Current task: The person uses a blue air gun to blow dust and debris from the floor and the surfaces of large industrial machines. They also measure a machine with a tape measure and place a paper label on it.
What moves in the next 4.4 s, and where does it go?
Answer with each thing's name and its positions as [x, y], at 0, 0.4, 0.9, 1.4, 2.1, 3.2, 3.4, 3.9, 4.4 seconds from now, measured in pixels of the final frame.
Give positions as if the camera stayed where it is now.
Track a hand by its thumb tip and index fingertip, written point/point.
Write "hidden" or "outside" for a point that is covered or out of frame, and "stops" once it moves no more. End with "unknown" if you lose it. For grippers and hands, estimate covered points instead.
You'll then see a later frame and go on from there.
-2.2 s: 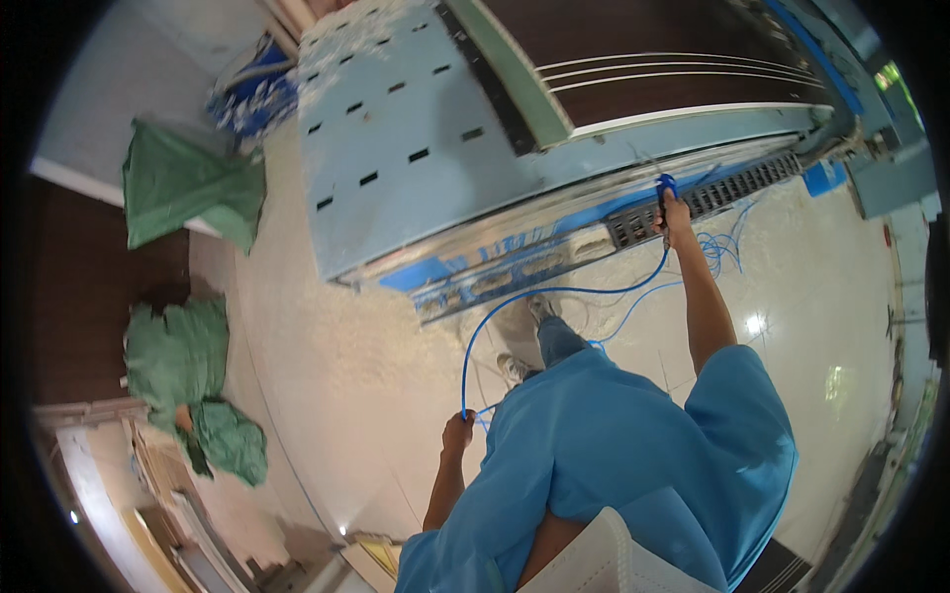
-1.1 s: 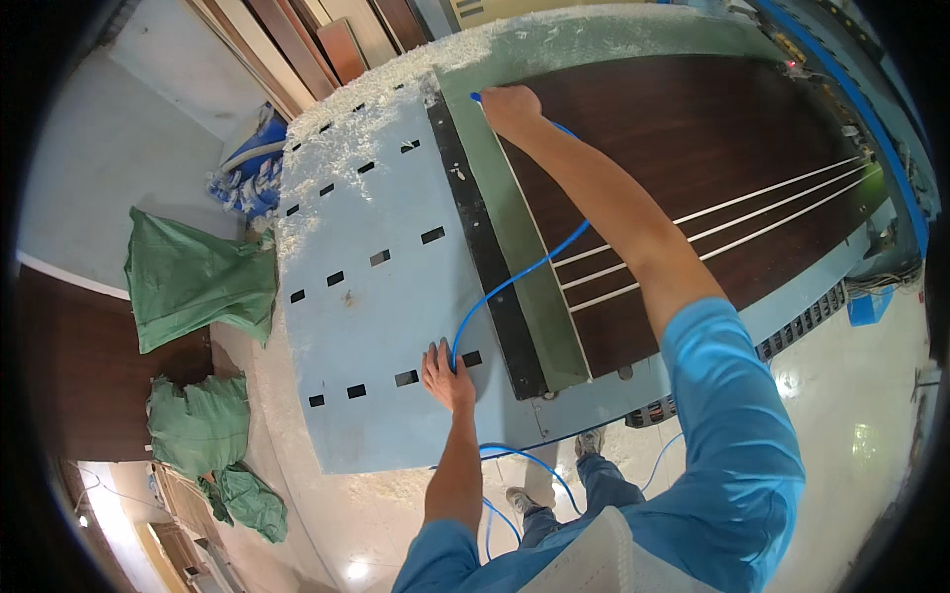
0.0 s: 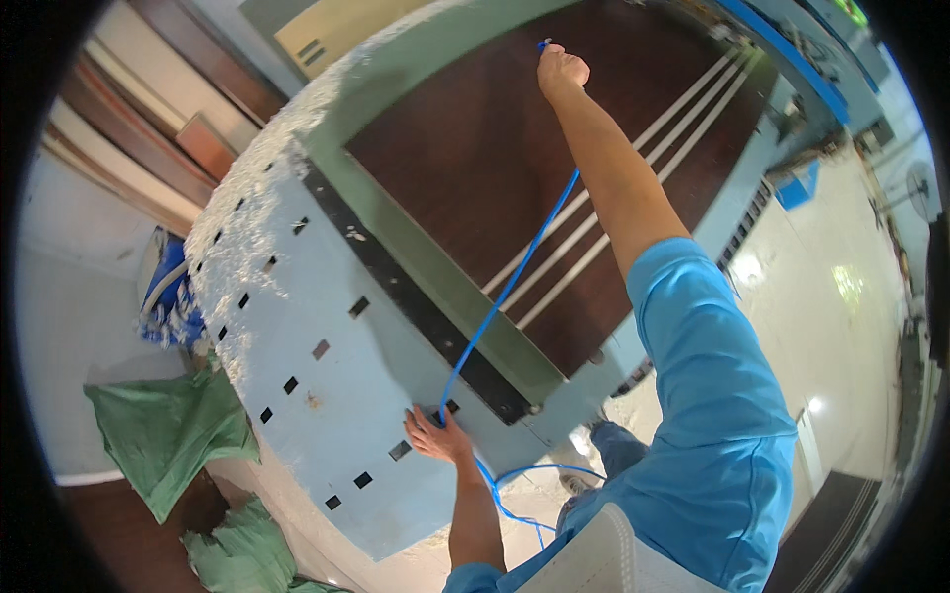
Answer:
blue air gun: [545, 47] [747, 190] [803, 302] [858, 327] [877, 329] [849, 343] [854, 320] [867, 297] [868, 257]
blue air hose: [505, 294] [614, 344] [624, 502] [745, 419] [808, 426] [839, 366] [846, 343] [858, 312] [862, 271]
left hand: [443, 410]/[414, 407] [471, 425]/[462, 412] [584, 541]/[585, 536] [629, 501]/[620, 505] [741, 375]/[733, 383] [818, 329]/[813, 330] [830, 308]/[823, 309] [837, 279]/[831, 279] [841, 232]/[838, 232]
right hand: [552, 65]/[562, 61] [740, 195]/[740, 200] [796, 305]/[790, 311] [856, 327]/[847, 329] [878, 333]/[871, 337] [849, 339]/[847, 345] [855, 318]/[852, 325] [868, 294]/[865, 299] [869, 255]/[867, 260]

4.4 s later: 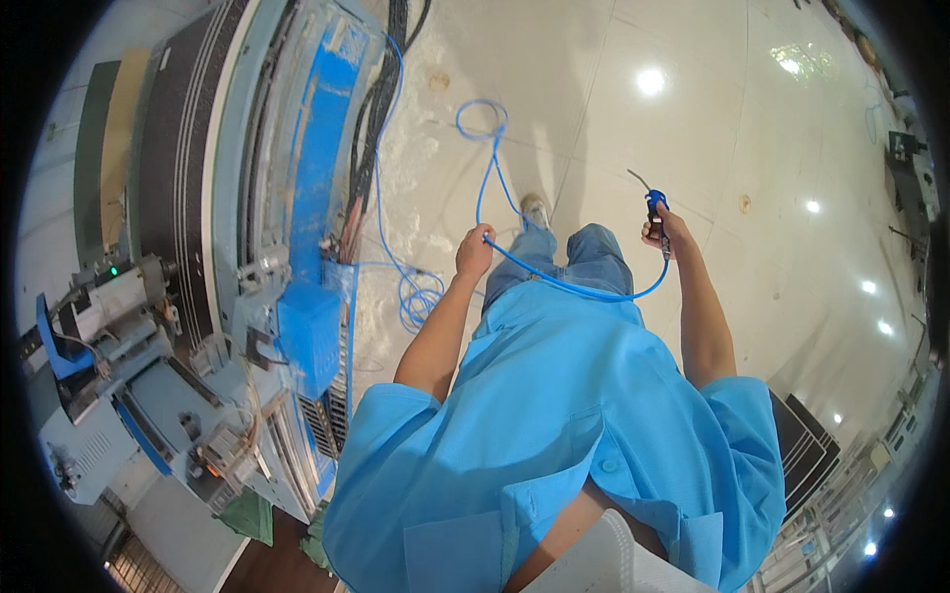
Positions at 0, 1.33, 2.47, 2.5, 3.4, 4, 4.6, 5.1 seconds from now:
blue air gun: [656, 208] [612, 12] outside outside outside outside outside outside
blue air hose: [579, 291] [587, 58] outside outside [457, 15] outside [290, 7] [242, 25]
left hand: [491, 238]/[489, 236] [467, 58]/[454, 65] [459, 16]/[451, 17] [462, 13]/[454, 13] [457, 193]/[459, 207] [409, 140]/[424, 151] [353, 79]/[367, 84] [323, 39]/[341, 43]
right hand: [660, 201]/[650, 217] [608, 5]/[614, 17] outside outside outside outside outside outside

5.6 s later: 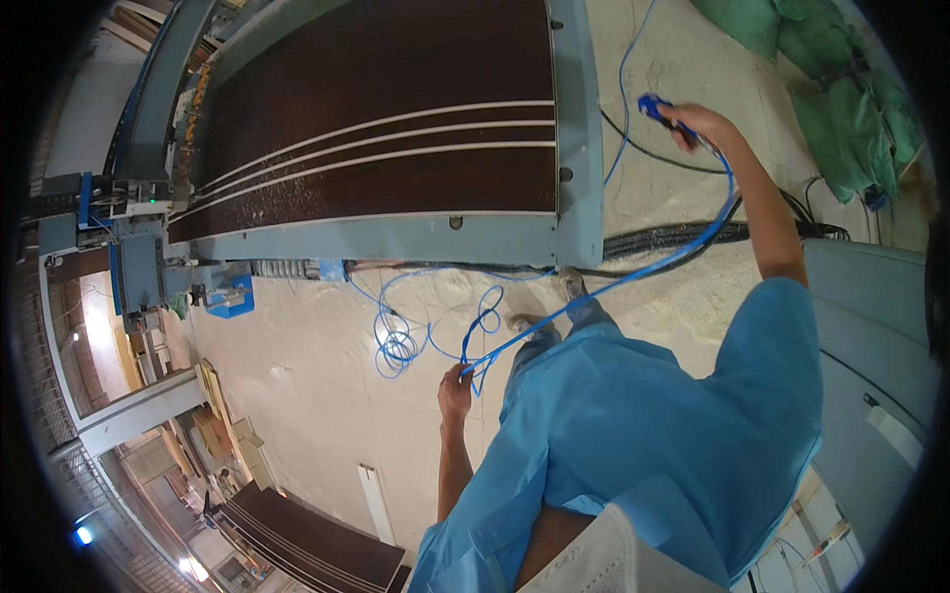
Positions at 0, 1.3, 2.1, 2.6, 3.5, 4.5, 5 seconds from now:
blue air gun: [658, 111] [425, 140] [369, 122] [329, 199] [261, 182] [181, 199] [195, 197]
blue air hose: [623, 279] [369, 314] [299, 273] [295, 307] [300, 303] [230, 278] [244, 277]
left hand: [468, 370]/[468, 369] [361, 420]/[372, 421] [305, 382]/[316, 386] [271, 342]/[279, 345] [268, 345]/[279, 350] [282, 346]/[294, 350] [295, 345]/[307, 349]
right hand: [659, 108]/[674, 130] [425, 137]/[424, 156] [372, 120]/[366, 137] [330, 195]/[338, 211] [261, 178]/[268, 189] [184, 204]/[191, 195] [196, 202]/[203, 194]

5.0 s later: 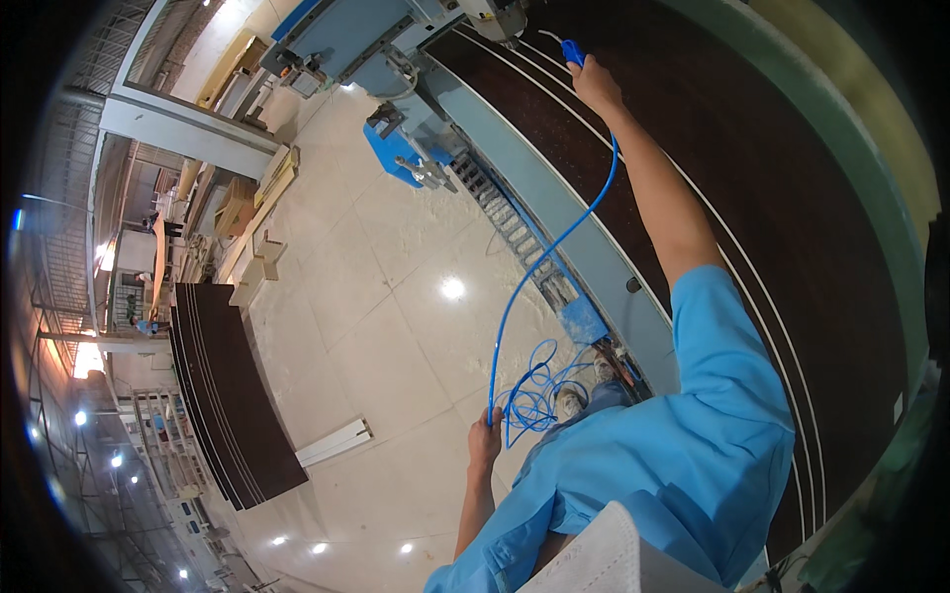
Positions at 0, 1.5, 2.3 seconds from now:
blue air gun: [573, 55] [731, 172] [719, 369]
blue air hose: [534, 267] [597, 289] [573, 453]
left hand: [497, 409]/[500, 416] [504, 407]/[503, 413] [483, 385]/[483, 387]
right hand: [571, 64]/[585, 67] [730, 173]/[721, 179] [722, 372]/[710, 383]

